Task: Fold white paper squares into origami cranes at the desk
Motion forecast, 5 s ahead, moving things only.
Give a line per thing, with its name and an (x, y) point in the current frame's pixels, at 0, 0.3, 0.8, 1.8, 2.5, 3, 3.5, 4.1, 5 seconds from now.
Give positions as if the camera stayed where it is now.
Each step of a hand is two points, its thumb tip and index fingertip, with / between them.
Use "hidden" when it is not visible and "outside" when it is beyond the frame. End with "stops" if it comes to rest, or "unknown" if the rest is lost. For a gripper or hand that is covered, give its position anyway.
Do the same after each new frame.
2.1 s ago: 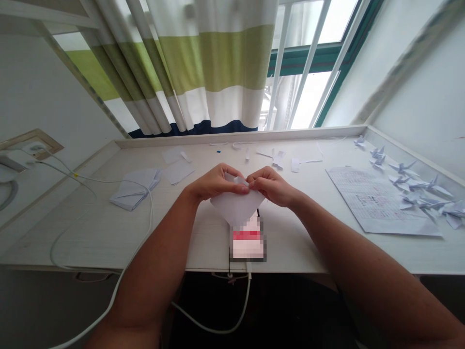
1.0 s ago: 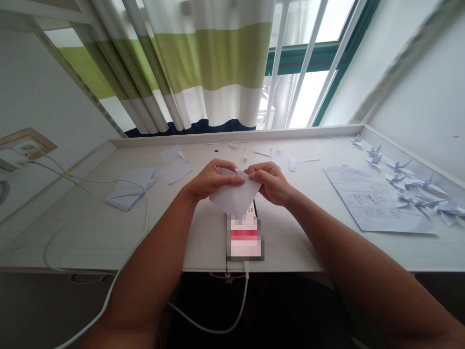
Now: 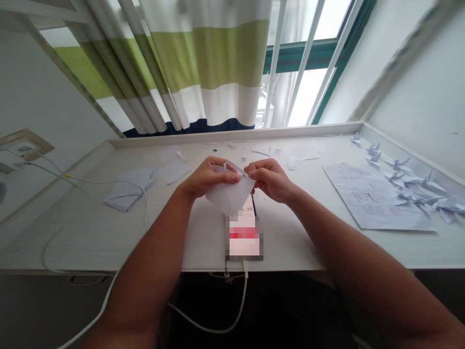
white paper square: (230, 195) (230, 192) (229, 189) (239, 148) (229, 143) (233, 144) (233, 148) (222, 142) (244, 154)
narrow white paper strip: (234, 168) (237, 163) (236, 161) (252, 143) (247, 148) (250, 154) (253, 146) (251, 155) hidden
left hand: (242, 177)/(237, 176) (240, 173)/(234, 174) (240, 170)/(236, 167) (246, 155)/(246, 164) (247, 159)/(239, 167) (252, 157)/(242, 172) (245, 156)/(243, 172) (240, 153)/(234, 168) (241, 155)/(241, 160)
right hand: (247, 175)/(255, 184) (246, 171)/(255, 180) (244, 168)/(252, 178) (252, 151)/(251, 163) (245, 159)/(249, 168) (247, 157)/(252, 169) (250, 152)/(254, 166) (257, 149)/(259, 160) (250, 155)/(250, 162)

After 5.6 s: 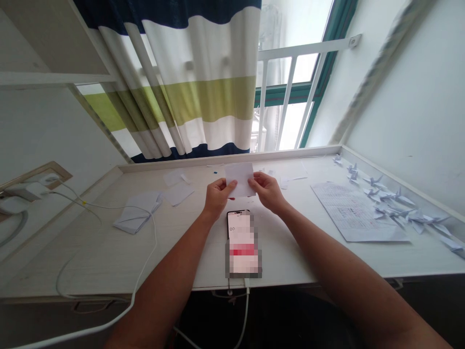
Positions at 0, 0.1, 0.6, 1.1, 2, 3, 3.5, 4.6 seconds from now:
left hand: (238, 179)/(235, 183) (238, 179)/(235, 182) (235, 177)/(230, 177) (237, 179)/(232, 180) (228, 175)/(228, 177) (233, 174)/(232, 177) (230, 174)/(229, 175) (233, 174)/(237, 181)
right hand: (248, 178)/(247, 179) (249, 177)/(247, 178) (249, 176)/(251, 168) (258, 172)/(255, 164) (247, 186)/(236, 188) (242, 183)/(243, 184) (245, 180)/(246, 177) (252, 175)/(252, 176)

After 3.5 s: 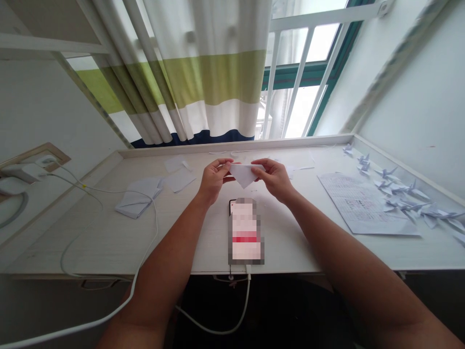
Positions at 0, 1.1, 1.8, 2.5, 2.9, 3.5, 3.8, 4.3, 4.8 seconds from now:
white paper square: (243, 174) (249, 164) (248, 161) (247, 168) (245, 173) stops
left hand: (234, 161)/(233, 162) (237, 160)/(241, 169) (245, 171)/(240, 162) (240, 166)/(237, 170) (234, 158)/(238, 169) (242, 167)/(238, 170) (242, 166)/(239, 171) (243, 170)/(238, 170) (243, 169)/(236, 167)

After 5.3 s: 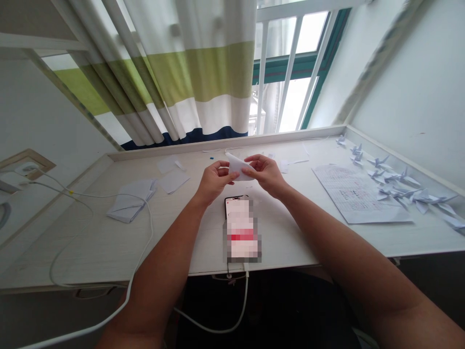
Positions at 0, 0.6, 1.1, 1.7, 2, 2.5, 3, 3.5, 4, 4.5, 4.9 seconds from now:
white paper square: (239, 168) (238, 167) (239, 173) (234, 178) (233, 179) (235, 178) (236, 175) (236, 167) (240, 158) (246, 160) (245, 159)
left hand: (241, 172)/(233, 166) (237, 170)/(227, 159) (232, 164)/(224, 157) (228, 161)/(222, 157) (226, 156)/(223, 160) (239, 170)/(234, 162) (241, 171)/(233, 158) (239, 171)/(233, 165) (231, 167)/(230, 168) (234, 172)/(236, 171) (238, 170)/(234, 171)
right hand: (241, 169)/(245, 162) (242, 168)/(243, 164) (238, 172)/(237, 169) (238, 184)/(234, 168) (237, 184)/(234, 168) (236, 171)/(238, 177) (239, 167)/(240, 168) (244, 163)/(248, 159) (245, 160)/(246, 157) (251, 155)/(253, 156) (254, 155)/(255, 157)

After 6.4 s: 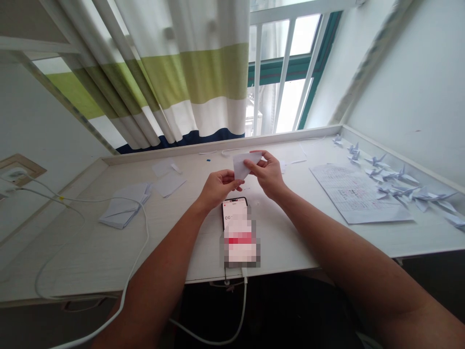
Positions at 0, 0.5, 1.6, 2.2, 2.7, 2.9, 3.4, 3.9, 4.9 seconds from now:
left hand: (246, 180)/(242, 178) (248, 182)/(244, 182) (245, 178)/(240, 181) (245, 179)/(242, 182) (245, 175)/(242, 181) (247, 176)/(241, 184) (243, 173)/(243, 186) (245, 176)/(241, 181) (237, 167)/(236, 171)
right hand: (245, 159)/(250, 154) (244, 159)/(251, 156) (239, 166)/(239, 168) (239, 165)/(237, 174) (238, 165)/(239, 176) (245, 157)/(242, 169) (256, 148)/(249, 163) (241, 162)/(241, 172) (248, 153)/(245, 163)

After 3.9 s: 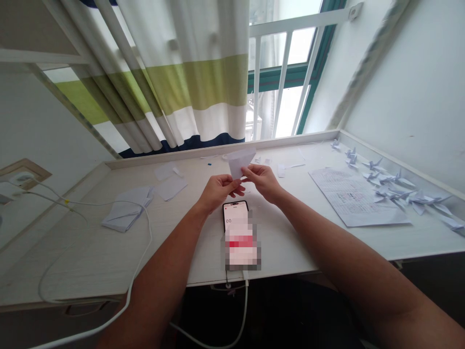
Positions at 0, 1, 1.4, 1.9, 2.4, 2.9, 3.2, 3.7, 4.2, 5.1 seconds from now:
white paper square: (239, 163) (237, 170) (241, 164) (237, 163) (240, 164) (242, 165) (238, 163) (237, 167) (234, 173) (234, 178)
left hand: (246, 180)/(242, 185) (237, 171)/(237, 175) (243, 178)/(241, 183) (243, 177)/(241, 180) (245, 179)/(241, 184) (245, 180)/(242, 186) (239, 172)/(239, 172) (236, 168)/(236, 173) (231, 167)/(230, 167) (232, 168)/(230, 167)
right hand: (242, 166)/(242, 176) (248, 158)/(245, 167) (243, 164)/(244, 171) (237, 173)/(238, 178) (247, 162)/(246, 166) (252, 157)/(252, 162) (248, 160)/(247, 164) (246, 162)/(246, 167) (244, 165)/(245, 165) (241, 170)/(252, 166)

